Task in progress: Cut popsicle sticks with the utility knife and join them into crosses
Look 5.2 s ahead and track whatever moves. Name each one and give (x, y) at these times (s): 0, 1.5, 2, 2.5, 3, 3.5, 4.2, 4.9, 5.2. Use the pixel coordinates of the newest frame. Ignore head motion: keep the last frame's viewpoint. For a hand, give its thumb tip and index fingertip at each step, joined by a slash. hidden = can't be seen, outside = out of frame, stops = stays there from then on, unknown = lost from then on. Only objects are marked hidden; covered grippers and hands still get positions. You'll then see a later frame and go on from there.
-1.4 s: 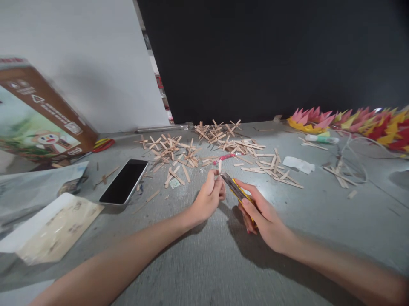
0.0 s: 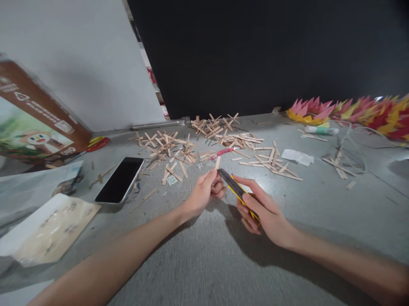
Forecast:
yellow utility knife: (240, 194) (246, 183) (231, 181) (229, 179) (237, 183) stops
wooden popsicle stick: (217, 167) (213, 166) (214, 166) (217, 169) (221, 172) stops
left hand: (220, 168)/(212, 184) (216, 164)/(212, 181) (217, 166)/(214, 181) (219, 168)/(219, 180) (221, 175)/(222, 190) (223, 176)/(223, 192) (222, 176)/(222, 192) (222, 175)/(220, 191) (221, 176)/(216, 189)
right hand: (243, 194)/(233, 181) (246, 182)/(236, 172) (232, 181)/(222, 168) (229, 183)/(216, 172) (225, 177)/(222, 177) (224, 177)/(224, 180) (225, 179)/(223, 178) (226, 183)/(222, 184) (226, 182)/(222, 179)

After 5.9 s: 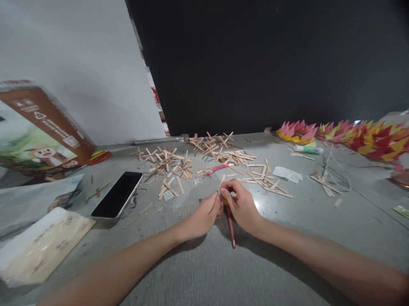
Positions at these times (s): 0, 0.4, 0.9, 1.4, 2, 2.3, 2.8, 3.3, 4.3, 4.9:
yellow utility knife: (227, 201) (226, 202) (220, 200) (230, 184) stops
wooden popsicle stick: (221, 186) (219, 186) (206, 179) (201, 176) (209, 178) stops
left hand: (224, 195)/(222, 209) (222, 196)/(219, 209) (210, 184)/(208, 198) (202, 179)/(198, 195) (208, 184)/(210, 194) (211, 185)/(210, 194) (210, 186)/(212, 193) stops
right hand: (223, 190)/(222, 193) (224, 196)/(217, 196) (222, 201)/(218, 200) (231, 191)/(227, 184) (232, 190)/(225, 186) (234, 188)/(226, 184) (235, 187)/(228, 183) (234, 187)/(227, 185) (235, 187)/(225, 183) (234, 187)/(223, 183)

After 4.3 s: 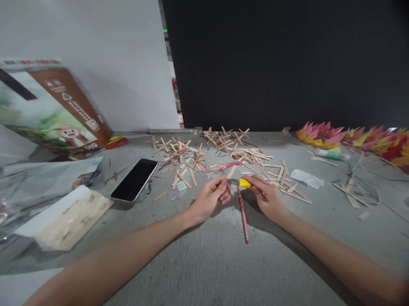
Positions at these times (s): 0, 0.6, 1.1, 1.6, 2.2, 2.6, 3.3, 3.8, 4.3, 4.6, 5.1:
yellow utility knife: (246, 184) (246, 184) (247, 184) (246, 184) (246, 184) (246, 184) (246, 183) (253, 186) (249, 197) (253, 195) (250, 197)
wooden popsicle stick: (230, 175) (230, 174) (230, 175) (230, 176) (230, 176) (231, 175) (229, 174) (224, 175) (227, 180) (233, 183) (230, 182)
left hand: (229, 181)/(230, 191) (228, 181)/(229, 191) (228, 181)/(230, 190) (230, 182)/(231, 192) (228, 182)/(231, 192) (229, 183)/(231, 192) (228, 181)/(230, 191) (227, 179)/(228, 184) (236, 187)/(238, 188) (230, 186)/(230, 190) (224, 183)/(227, 197)
right hand: (252, 185)/(240, 180) (250, 185)/(239, 179) (251, 185)/(240, 179) (251, 185)/(240, 180) (251, 185)/(239, 180) (251, 185)/(239, 180) (251, 185)/(241, 180) (246, 191)/(243, 185) (243, 194)/(238, 191) (249, 188)/(243, 184) (253, 190)/(242, 183)

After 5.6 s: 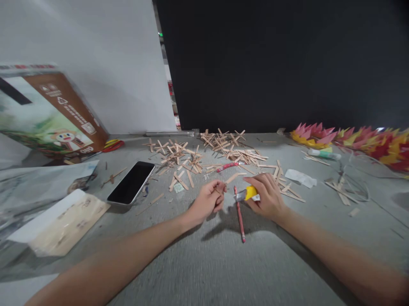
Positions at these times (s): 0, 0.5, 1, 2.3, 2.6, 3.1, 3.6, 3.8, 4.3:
yellow utility knife: (252, 193) (241, 186) stops
right hand: (245, 193)/(241, 182) (245, 189)/(234, 181) (245, 188)/(233, 181) stops

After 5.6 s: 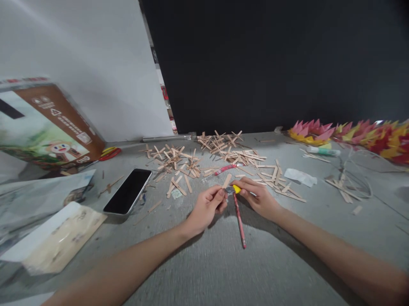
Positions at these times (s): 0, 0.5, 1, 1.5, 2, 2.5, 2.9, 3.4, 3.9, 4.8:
yellow utility knife: (237, 189) (237, 188) (237, 189) (243, 177) (242, 202) (237, 205) (243, 197) (245, 191) (240, 191) (238, 191)
wooden popsicle stick: (226, 183) (226, 182) (224, 183) (222, 183) (220, 183) (218, 185) (227, 187) (221, 180) (220, 181) (222, 183)
left hand: (224, 189)/(226, 200) (224, 189)/(225, 200) (223, 189)/(224, 200) (221, 188)/(223, 198) (222, 188)/(220, 188) (225, 191)/(222, 193) (222, 187)/(222, 192) (220, 187)/(222, 192) (220, 190)/(222, 193) (225, 191)/(222, 202)
right hand: (240, 190)/(228, 184) (240, 190)/(228, 184) (240, 190)/(228, 184) (244, 180)/(236, 176) (236, 205)/(235, 202) (233, 203)/(228, 200) (241, 192)/(234, 188) (241, 196)/(235, 183) (241, 196)/(231, 184) (241, 195)/(229, 183)

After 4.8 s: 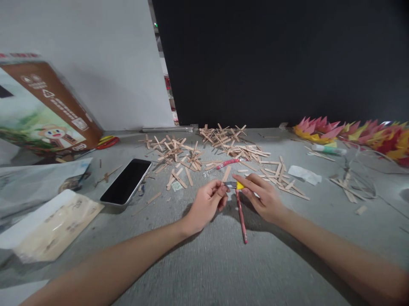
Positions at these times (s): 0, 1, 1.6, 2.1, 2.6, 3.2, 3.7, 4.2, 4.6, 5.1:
wooden popsicle stick: (226, 177) (227, 180) (227, 181) (226, 181) (225, 178) (215, 174) (218, 176) stops
left hand: (228, 185)/(225, 196) (230, 187)/(227, 200) (227, 192)/(227, 203) (228, 189)/(226, 203) (227, 184)/(227, 199) (222, 180)/(218, 182) (224, 182)/(218, 187) (224, 183)/(222, 181) stops
right hand: (244, 189)/(233, 177) (246, 187)/(235, 181) (246, 186)/(233, 181) (245, 186)/(232, 180) (245, 185)/(234, 177) (240, 190)/(233, 190) (239, 189)/(232, 192) (239, 189)/(232, 192) (239, 189)/(234, 195) (239, 190)/(237, 201)

